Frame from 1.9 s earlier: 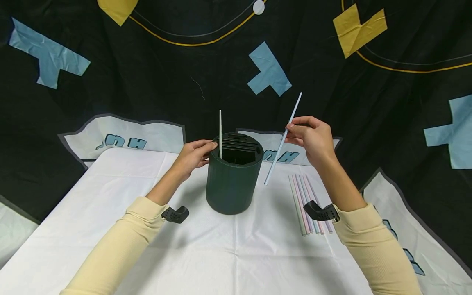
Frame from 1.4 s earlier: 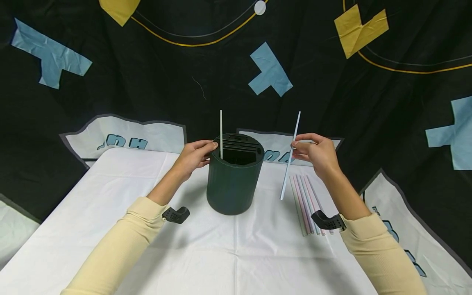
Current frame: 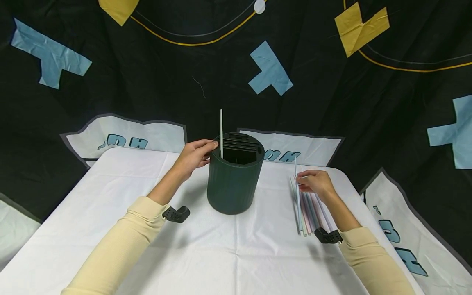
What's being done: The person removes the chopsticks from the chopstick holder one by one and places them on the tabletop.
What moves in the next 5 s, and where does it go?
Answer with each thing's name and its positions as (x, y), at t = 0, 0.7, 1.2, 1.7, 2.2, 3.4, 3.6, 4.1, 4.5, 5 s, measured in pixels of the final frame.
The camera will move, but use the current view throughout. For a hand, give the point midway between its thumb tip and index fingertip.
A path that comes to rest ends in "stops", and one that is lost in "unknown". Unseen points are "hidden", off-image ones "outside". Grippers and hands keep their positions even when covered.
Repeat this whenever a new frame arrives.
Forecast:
light blue chopstick: (298, 195) (293, 206) stops
right hand: (299, 177) (294, 187) (293, 189) (294, 190) (294, 191) (296, 190) (296, 186) (287, 156) (261, 140) (231, 140)

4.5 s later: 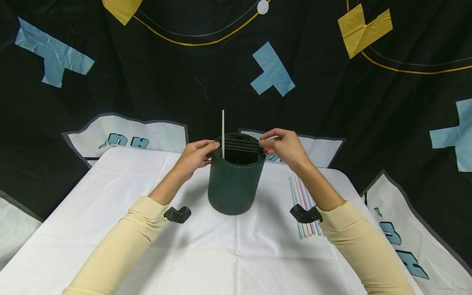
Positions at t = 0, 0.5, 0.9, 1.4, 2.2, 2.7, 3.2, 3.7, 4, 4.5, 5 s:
pale green chopstick: (223, 138) (223, 138) (223, 138) (223, 138) (238, 133) (252, 128) (264, 127) (281, 127) (286, 139) (293, 168) (294, 189)
right hand: (262, 141) (233, 140) (224, 142) (224, 143) (238, 132) (254, 124) (271, 116) (293, 114) (295, 125) (296, 153) (294, 174)

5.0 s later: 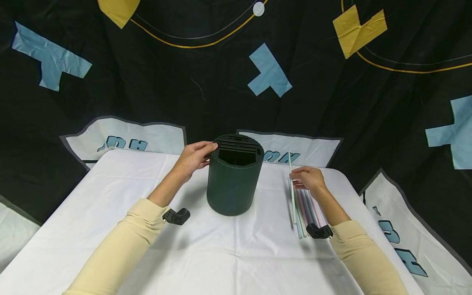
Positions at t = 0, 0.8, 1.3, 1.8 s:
pale green chopstick: (292, 188) (290, 206) stops
right hand: (292, 174) (290, 189) stops

